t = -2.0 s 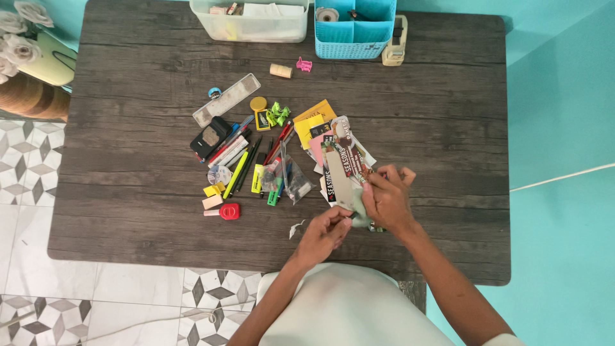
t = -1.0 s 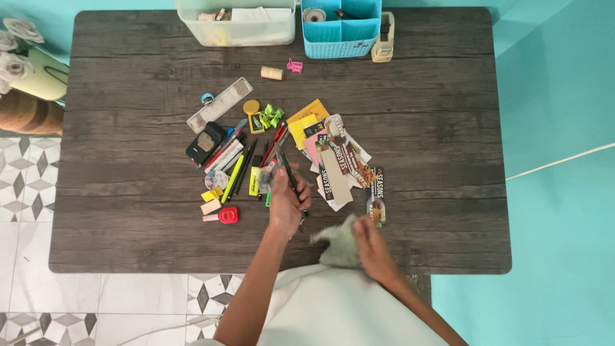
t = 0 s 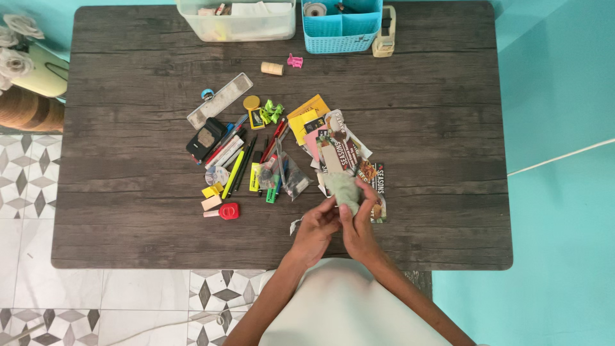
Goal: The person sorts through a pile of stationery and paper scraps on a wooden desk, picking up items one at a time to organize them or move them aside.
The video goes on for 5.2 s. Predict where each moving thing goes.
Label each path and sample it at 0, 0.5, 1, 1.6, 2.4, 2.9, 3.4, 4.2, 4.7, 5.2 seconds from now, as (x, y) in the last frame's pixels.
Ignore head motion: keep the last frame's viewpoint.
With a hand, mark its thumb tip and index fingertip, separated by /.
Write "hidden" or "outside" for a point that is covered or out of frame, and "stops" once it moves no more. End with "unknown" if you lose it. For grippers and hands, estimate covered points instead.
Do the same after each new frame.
green and pink cleaning cloth: (343, 190) (335, 195) (332, 203) (348, 187) (328, 211) (349, 196) (350, 189) (331, 205) (325, 192) (334, 177)
dark pencil: (343, 176) (355, 178) (356, 178) (351, 182) (343, 187) (338, 217) (337, 213) (328, 217) (323, 219) (326, 211)
left hand: (343, 225)/(343, 194) (340, 219)/(340, 221) (337, 217)/(341, 226) (339, 221)/(341, 237) (324, 225)/(329, 232) (331, 225)/(334, 240) (327, 228)/(329, 242) (320, 231)/(321, 243) (317, 225)/(317, 239) (315, 223)/(314, 236)
right hand: (345, 206)/(359, 180) (345, 202)/(347, 187) (346, 205)/(335, 212) (361, 176)/(349, 172) (339, 229)/(325, 208) (355, 215)/(338, 190) (347, 199)/(347, 181) (323, 229)/(337, 195) (329, 212)/(341, 181) (334, 199)/(352, 172)

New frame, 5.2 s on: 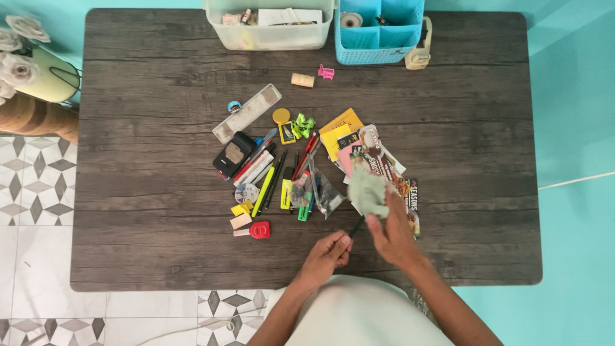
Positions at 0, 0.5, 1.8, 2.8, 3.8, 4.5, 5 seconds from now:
green and pink cleaning cloth: (368, 191) (356, 198) (372, 205) (407, 56) (367, 221) (348, 245) (348, 226)
dark pencil: (357, 226) (360, 223) (379, 175) (406, 11) hidden hidden hidden
dark pencil: (276, 180) (276, 180) (276, 180) (276, 180) (276, 180) (284, 177) (295, 200)
left hand: (347, 238)/(346, 252) (348, 241)/(347, 255) (359, 209)/(354, 195) (330, 198)/(329, 186) (311, 213)/(308, 198) (280, 204)/(276, 193) (294, 221)/(293, 210)
right hand: (369, 215)/(385, 186) (383, 190)/(380, 177) (373, 184)/(371, 181) (408, 35)/(413, 15) (364, 220)/(372, 199) (349, 237)/(349, 221) (372, 224)/(373, 203)

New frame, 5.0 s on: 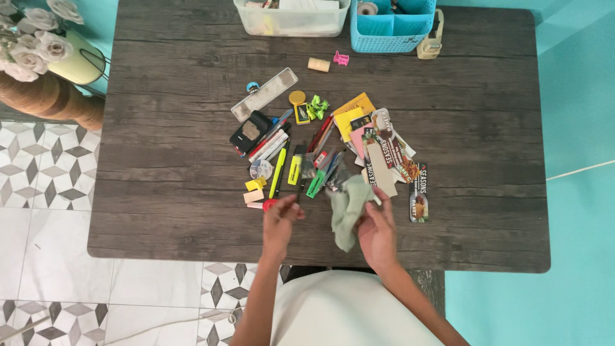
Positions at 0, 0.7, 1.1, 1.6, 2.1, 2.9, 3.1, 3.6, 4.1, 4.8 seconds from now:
green and pink cleaning cloth: (349, 209) (345, 185) (373, 151) (376, 132) (370, 154) (358, 160) (361, 159) (378, 144) (362, 151) (365, 154)
dark pencil: (299, 183) hidden hidden (342, 170) (335, 164) (349, 178) (353, 182) (363, 192) hidden hidden
left hand: (296, 206)/(296, 197) (339, 223)/(345, 214) (350, 210)/(349, 210) (338, 197)/(342, 209) (332, 192)/(335, 203) (354, 202)/(358, 201) (355, 206)/(359, 210) (357, 205)/(356, 215) (358, 204)/(363, 213) (361, 208)/(364, 216)
right hand: (371, 207)/(373, 188) (349, 193)/(334, 194) (374, 159)/(354, 178) (377, 135)/(384, 125) (379, 163)/(388, 146) (354, 174)/(345, 173) (361, 163)/(353, 162) (369, 155)/(372, 138) (379, 149)/(373, 137) (383, 149)/(372, 140)

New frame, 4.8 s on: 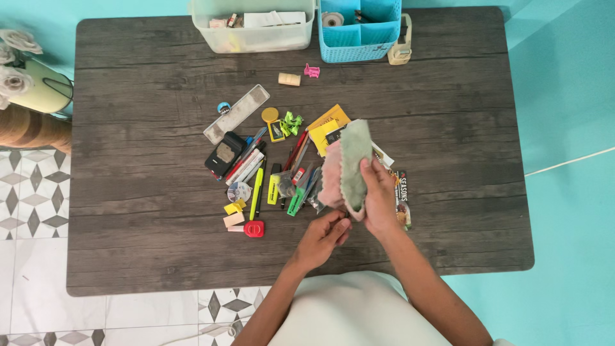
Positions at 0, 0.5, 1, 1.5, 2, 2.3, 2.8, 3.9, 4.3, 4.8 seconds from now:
green and pink cleaning cloth: (347, 166) (422, 128) (343, 160) (352, 161) (354, 167) (347, 200) (357, 213) (330, 206) (326, 203) (336, 188)
dark pencil: hidden (352, 181) (343, 200) (350, 199) (348, 200) (332, 201) (328, 194) (332, 167) (349, 174) (350, 194)
left hand: (347, 221)/(351, 228) (342, 220)/(344, 229) (340, 217)/(341, 223) (345, 221)/(342, 231) (338, 221)/(336, 227) (326, 206)/(322, 215) (301, 197)/(302, 205) (316, 203)/(319, 189) (328, 208)/(334, 193) (334, 211)/(343, 217)
right hand: (365, 161)/(354, 152) (418, 144)/(421, 125) (350, 198)/(345, 169) (356, 194)/(355, 164) (372, 186)/(354, 171) (361, 199)/(343, 186) (364, 200)/(366, 188) (336, 222)/(333, 200) (340, 206)/(339, 188) (349, 180)/(341, 175)

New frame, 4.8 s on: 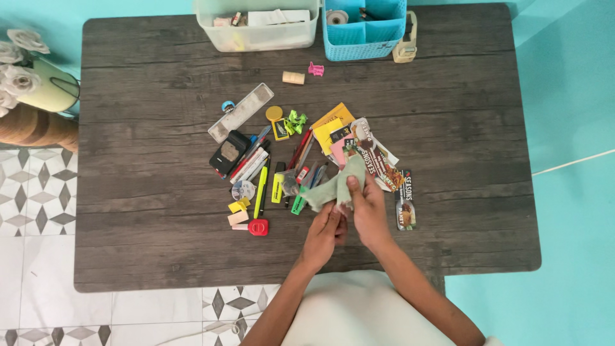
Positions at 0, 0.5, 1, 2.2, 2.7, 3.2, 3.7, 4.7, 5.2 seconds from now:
green and pink cleaning cloth: (338, 186) (366, 196) (382, 195) hidden hidden (344, 200) (349, 193) (377, 209) (373, 179)
dark pencil: (353, 192) (354, 213) (356, 235) (359, 219) hidden hidden hidden (354, 208) (337, 195)
left hand: (336, 209)/(345, 215) (350, 224)/(352, 232) (352, 238)/(353, 251) (349, 231)/(346, 245) (350, 226)/(350, 240) (347, 223)/(348, 237) (348, 224)/(347, 239) (322, 222)/(323, 237) (321, 213)/(324, 225)
right hand: (351, 178)/(343, 174) (375, 161)/(364, 183) (390, 168)/(383, 174) (368, 197)/(368, 199) (354, 201)/(357, 202) (348, 202)/(351, 203) (354, 196)/(356, 196) (399, 175)/(389, 179) (416, 173)/(389, 164)

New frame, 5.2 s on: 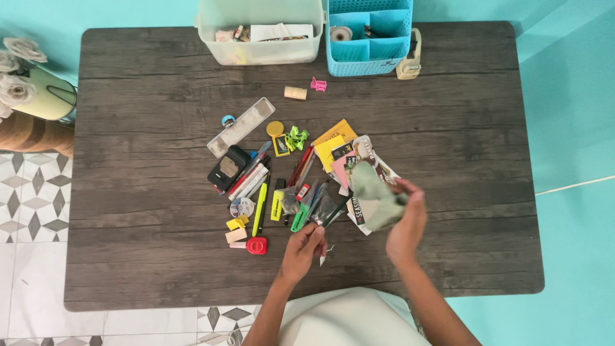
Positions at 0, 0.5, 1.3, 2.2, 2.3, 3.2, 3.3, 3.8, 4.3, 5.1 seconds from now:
green and pink cleaning cloth: (375, 197) (371, 191) (358, 234) (364, 235) (362, 218) (347, 190) (351, 185) (396, 178) (357, 208) (372, 192)
dark pencil: (337, 210) (349, 228) (344, 199) (336, 188) (342, 191) (342, 196) (342, 197) (341, 200) (347, 207) (357, 218)
left hand: (321, 229)/(324, 241) (341, 238)/(344, 250) (344, 222)/(343, 208) (329, 214)/(339, 215) (335, 218)/(342, 215) (342, 221)/(347, 233) (344, 219)/(348, 232) (331, 221)/(337, 234) (343, 227)/(347, 238) (352, 231)/(351, 235)
right hand: (418, 193)/(391, 181) (364, 204)/(361, 206) (371, 200)/(360, 212) (396, 218)/(382, 217) (382, 226)/(378, 210) (353, 194)/(352, 181) (357, 188)/(358, 176) (405, 175)/(400, 161) (353, 208)/(344, 209) (385, 181)/(367, 188)

